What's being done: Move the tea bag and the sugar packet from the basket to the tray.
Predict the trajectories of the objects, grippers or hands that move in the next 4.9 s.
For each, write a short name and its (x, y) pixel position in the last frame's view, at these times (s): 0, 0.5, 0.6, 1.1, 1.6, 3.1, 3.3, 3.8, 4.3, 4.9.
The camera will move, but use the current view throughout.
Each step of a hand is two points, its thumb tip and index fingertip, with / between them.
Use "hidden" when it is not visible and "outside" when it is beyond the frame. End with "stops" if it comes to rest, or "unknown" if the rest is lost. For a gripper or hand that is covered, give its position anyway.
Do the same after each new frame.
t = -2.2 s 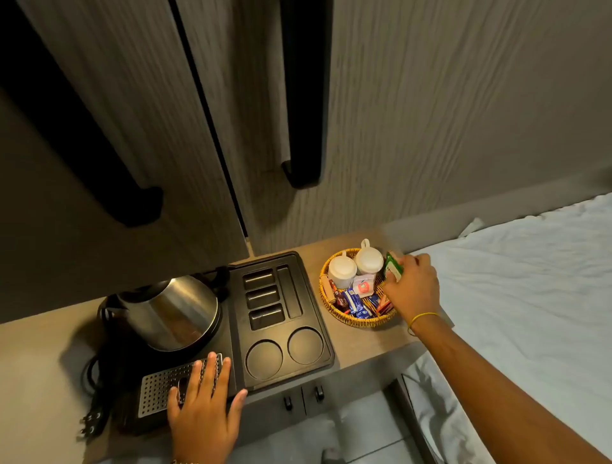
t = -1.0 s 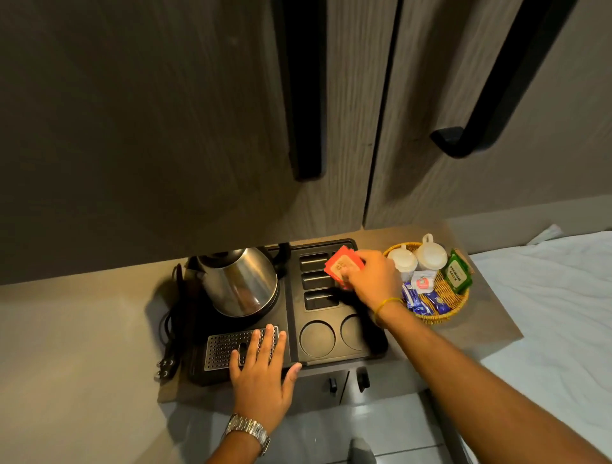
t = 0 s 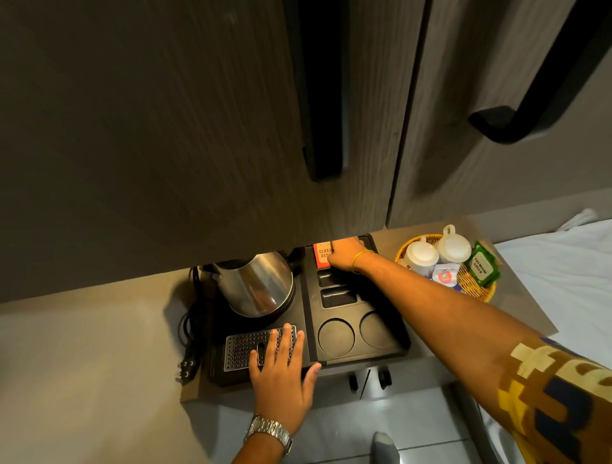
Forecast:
orange tea bags: (324, 255) (333, 245) stops
green tea bags: (482, 265) (481, 252) (481, 249) (478, 254) (343, 255) (332, 267) stops
white sugar packet: (446, 275) (446, 275) (446, 275) (446, 275) (446, 275) (446, 275) (444, 277) (438, 266) (333, 295) (336, 295)
right hand: (331, 258)/(335, 250) (463, 244)/(468, 237) (485, 257)/(491, 250) (482, 266)/(487, 256) (351, 255)/(348, 245) (445, 291)/(447, 273) (444, 284)/(448, 265) (454, 259)/(449, 262) (336, 292)/(338, 285) (365, 282)/(365, 272)

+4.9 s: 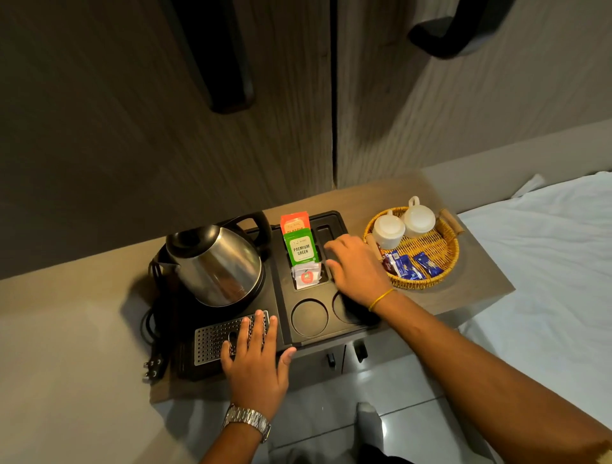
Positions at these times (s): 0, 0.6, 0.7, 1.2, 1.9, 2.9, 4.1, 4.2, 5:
blue sachets: (399, 265) (397, 262) (397, 262) (395, 262) (401, 248) (339, 263) stops
red coffee sachet: (387, 262) (387, 262) (387, 262) (387, 262) (387, 262) (387, 262) (386, 248) (390, 246) (327, 231)
right hand: (335, 260)/(334, 249) (397, 268)/(407, 265) (396, 268)/(404, 265) (394, 271)/(397, 264) (398, 255)/(398, 253) (356, 258)/(354, 256) (390, 255)/(390, 263) (395, 253)/(394, 256) (333, 241)/(333, 233)

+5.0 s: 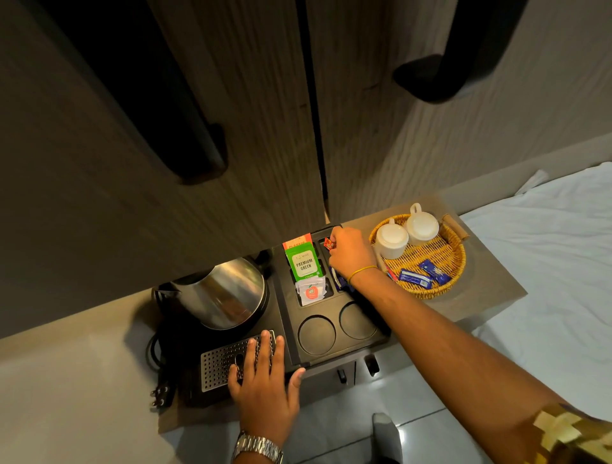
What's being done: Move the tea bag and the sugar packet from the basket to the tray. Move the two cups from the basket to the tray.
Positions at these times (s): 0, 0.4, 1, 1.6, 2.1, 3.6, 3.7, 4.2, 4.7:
white cup: (391, 240) (391, 240) (385, 244) (334, 293) (310, 335) stops
white cup: (422, 227) (422, 227) (422, 227) (422, 227) (422, 227) (358, 289) (349, 316) (350, 319) (357, 317)
left hand: (299, 366)/(281, 343) (299, 365)/(281, 344) (298, 368)/(279, 344) (298, 369)/(280, 345) (301, 369)/(281, 342) (299, 369)/(278, 342) (300, 369)/(278, 342) (301, 368)/(281, 341) (199, 367)/(178, 368)
right hand: (336, 254)/(335, 246) (342, 237)/(345, 245) (386, 262)/(377, 236) (341, 320)/(315, 280) (317, 357)/(293, 318) (363, 315)/(346, 278) (355, 337)/(336, 300) (347, 342)/(337, 302) (352, 316)/(379, 295)

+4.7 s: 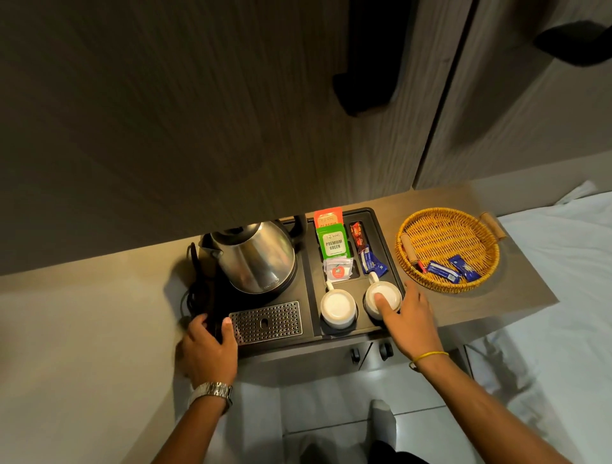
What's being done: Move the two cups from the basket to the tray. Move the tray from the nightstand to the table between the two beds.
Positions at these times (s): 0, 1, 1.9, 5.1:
orange tea bags: (328, 217) (342, 239) (362, 200) hidden
green tea bags: (333, 242) (345, 265) (371, 236) hidden
white sugar packet: (338, 270) (346, 296) (379, 279) hidden
blue sachets: (373, 263) (385, 291) (438, 281) hidden
red coffee sachet: (359, 235) (373, 262) (410, 234) hidden
white cup: (338, 308) (342, 339) (386, 341) hidden
white cup: (382, 299) (392, 337) (461, 336) hidden
black tray: (306, 283) (310, 309) (322, 306) hidden
left hand: (227, 324)/(208, 322) (227, 307)/(224, 328) (199, 316)/(215, 331) unknown
right hand: (377, 298)/(405, 282) (390, 302)/(388, 323) (460, 286)/(448, 289) unknown

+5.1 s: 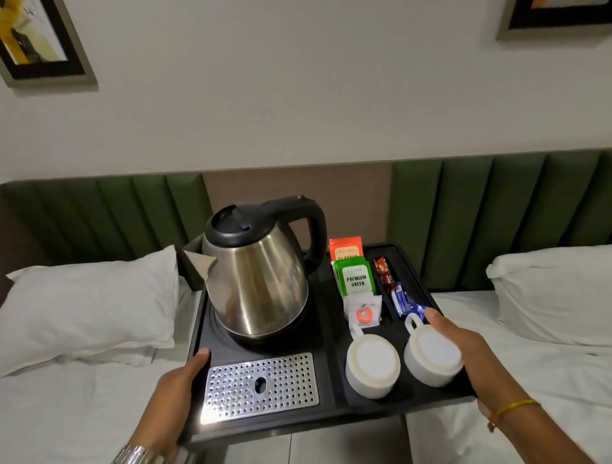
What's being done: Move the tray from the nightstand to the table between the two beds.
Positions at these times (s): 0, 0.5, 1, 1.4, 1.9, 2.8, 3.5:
orange tea bags: (346, 249) (321, 265) (318, 300) (320, 322) stops
green tea bags: (355, 277) (326, 282) (320, 313) (322, 333) (321, 327) stops
white sugar packet: (363, 311) (330, 303) (322, 328) (324, 345) (322, 338) stops
blue sachets: (406, 302) (353, 298) (339, 326) (339, 343) (335, 338) stops
red coffee sachet: (384, 273) (342, 280) (333, 312) (332, 332) (330, 328) stops
white cup: (372, 365) (333, 334) (323, 352) (326, 365) (323, 354) stops
white cup: (433, 354) (364, 326) (345, 348) (345, 361) (340, 353) stops
black tray: (323, 344) (306, 319) (304, 338) (308, 353) (306, 345) stops
steel electric kettle: (255, 273) (267, 279) (277, 310) (286, 326) (287, 315) stops
left hand: (212, 348)/(215, 389) (245, 322)/(243, 333) (261, 339)/(262, 348) (269, 354)/(271, 362) (267, 341)/(260, 353) (268, 346)/(268, 350) (268, 348)/(269, 340)
right hand: (424, 313)/(415, 336) (359, 308)/(355, 315) (341, 333)/(340, 337) (340, 345)/(339, 346) (338, 338)/(339, 340) (339, 342)/(340, 345) (341, 344)/(345, 345)

